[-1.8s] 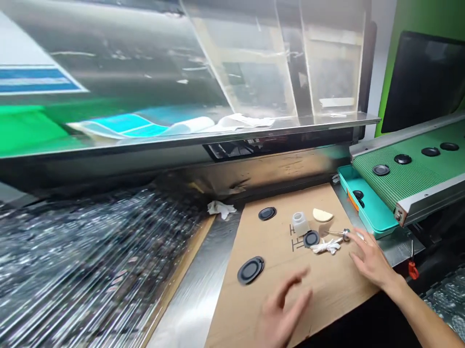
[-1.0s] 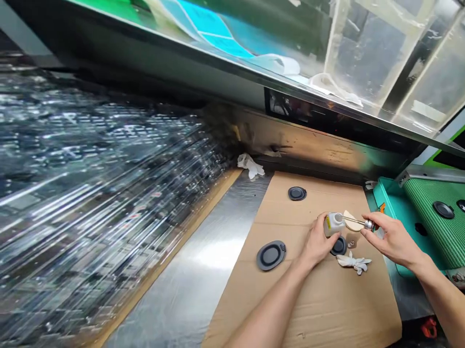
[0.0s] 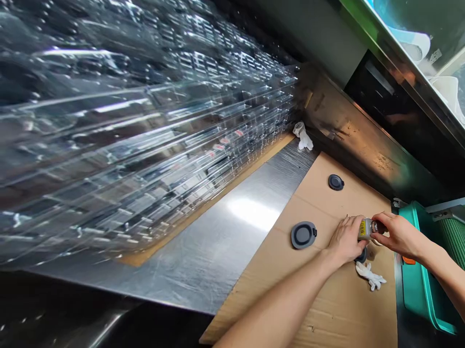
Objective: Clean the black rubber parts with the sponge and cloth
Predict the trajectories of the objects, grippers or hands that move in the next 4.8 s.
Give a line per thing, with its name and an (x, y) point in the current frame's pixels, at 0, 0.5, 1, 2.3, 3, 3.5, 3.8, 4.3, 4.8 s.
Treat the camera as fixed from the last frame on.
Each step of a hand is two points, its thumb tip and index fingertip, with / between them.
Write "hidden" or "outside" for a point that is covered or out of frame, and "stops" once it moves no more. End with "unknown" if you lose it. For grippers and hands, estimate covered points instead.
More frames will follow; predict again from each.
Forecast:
right hand: (374, 232)/(372, 227) (370, 230)/(372, 227) (373, 232)/(376, 229) (370, 229)/(377, 229) (371, 233)/(372, 226) (369, 229)/(376, 227) (373, 235)/(375, 230) stops

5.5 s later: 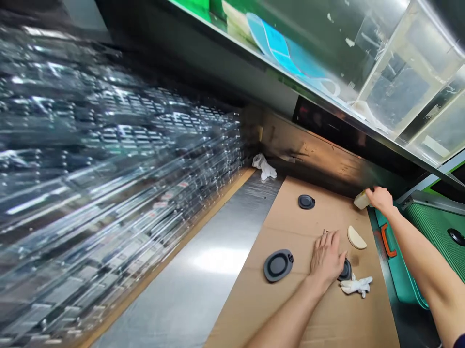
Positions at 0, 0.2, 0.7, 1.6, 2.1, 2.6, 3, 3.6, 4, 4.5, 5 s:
cream half-round sponge: (356, 238) (356, 238) (357, 235) (361, 230) (356, 233) (357, 236) (357, 237) (356, 237) (355, 236) (354, 235) (358, 236)
black oval rubber part: (345, 270) (345, 270) (345, 270) (345, 238) (341, 237) (340, 232) (354, 237) (353, 239) (346, 238) (346, 239) (340, 239)
left hand: (344, 252)/(343, 232) (342, 251)/(341, 233) (341, 252)/(340, 237) (341, 234)/(341, 232) (333, 228)/(340, 226) (333, 224)/(343, 224) (357, 248)/(349, 225) (357, 249)/(346, 222) (339, 222)/(351, 226) (335, 226)/(353, 231) (328, 225)/(348, 235)
right hand: (367, 189)/(373, 194) (361, 190)/(368, 195) (351, 242)/(353, 228) (355, 234)/(354, 223) (351, 235)/(350, 226) (358, 238)/(355, 230) stops

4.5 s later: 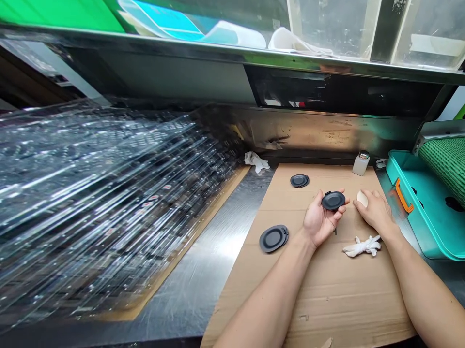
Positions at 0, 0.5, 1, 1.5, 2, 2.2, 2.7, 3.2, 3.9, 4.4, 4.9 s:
white cloth: (363, 246) (363, 246) (370, 200) (368, 151) hidden hidden hidden (384, 159) (372, 149) (369, 151) (371, 144)
left hand: (321, 190)/(342, 190) (317, 191)/(339, 196) (318, 186)/(335, 192) (322, 185)/(336, 193) (326, 184)/(338, 194) stops
right hand: (357, 199)/(362, 190) (356, 198)/(361, 189) (365, 198)/(363, 201) (370, 149)/(368, 153) (364, 154)/(368, 142) (365, 154)/(365, 148) (366, 153)/(365, 150) (374, 144)/(375, 150) (372, 148)/(373, 146) (369, 150)/(367, 153) (371, 142)/(370, 145)

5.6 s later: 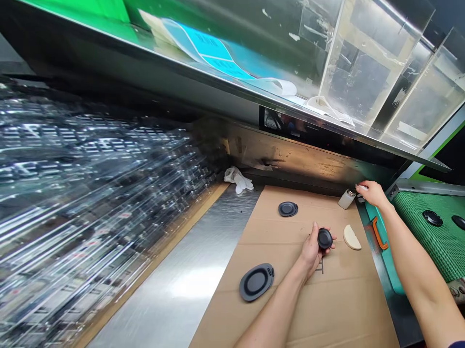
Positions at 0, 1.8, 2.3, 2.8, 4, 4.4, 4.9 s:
white cloth: (359, 188) (341, 233) (335, 237) (330, 241) (345, 233) (353, 223) (353, 192)
black oval rubber part: (325, 239) hidden (325, 249) (326, 251) (319, 240) (320, 243) (326, 242)
right hand: (358, 188)/(356, 187) (339, 230)/(337, 235) (330, 239)/(325, 240) (330, 242)/(328, 244) (341, 231)/(338, 231) (351, 219)/(347, 218) (354, 191)/(353, 192)

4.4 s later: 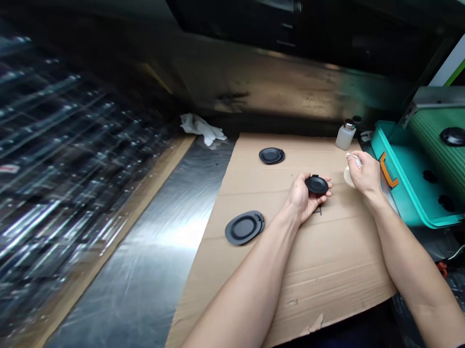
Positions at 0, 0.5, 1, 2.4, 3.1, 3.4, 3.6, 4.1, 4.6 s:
white cloth: (355, 159) (349, 115) (348, 111) hidden (344, 177) (334, 179) (342, 176) (357, 172) (353, 175)
black oval rubber part: (316, 185) (322, 184) (323, 181) (324, 188) (322, 185) (321, 185) (325, 190) (316, 179) (320, 181)
left hand: (310, 174)/(328, 175) (316, 172)/(330, 173) (315, 163)/(327, 172) (321, 172)/(330, 187) (319, 167)/(326, 184) (317, 164)/(326, 186) (322, 168)/(329, 192) (307, 167)/(326, 172) (315, 166)/(327, 177)
right hand: (352, 154)/(348, 154) (356, 122)/(355, 124) (357, 119)/(356, 121) (329, 179)/(328, 179) (326, 179)/(322, 178) (324, 182)/(318, 182) (327, 180)/(322, 181) (341, 175)/(337, 177) (330, 179)/(326, 179)

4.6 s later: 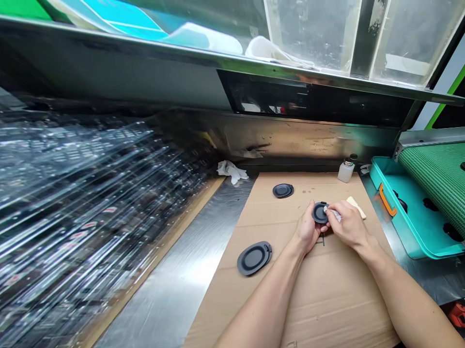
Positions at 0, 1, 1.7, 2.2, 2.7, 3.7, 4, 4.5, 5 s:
cream half-round sponge: (356, 206) (356, 206) (319, 208) (341, 200) (328, 203) (350, 200) stops
white cloth: (330, 211) (333, 219) (353, 228) stops
black oval rubber part: (320, 213) (321, 213) (323, 202) (321, 207) (319, 209) (315, 212) (316, 212) (333, 219) (338, 222)
left hand: (316, 199)/(327, 209) (316, 200)/(327, 207) (314, 201)/(327, 197) (312, 202)/(322, 196) (314, 201)/(325, 197) (307, 205)/(319, 201) (307, 204)/(318, 202) (339, 222)/(337, 205) (345, 219)/(333, 199)
right hand: (330, 210)/(326, 210) (331, 219)/(328, 223) (321, 217)/(319, 209) (337, 207)/(340, 192) (326, 210)/(327, 203) (349, 200)/(352, 195) stops

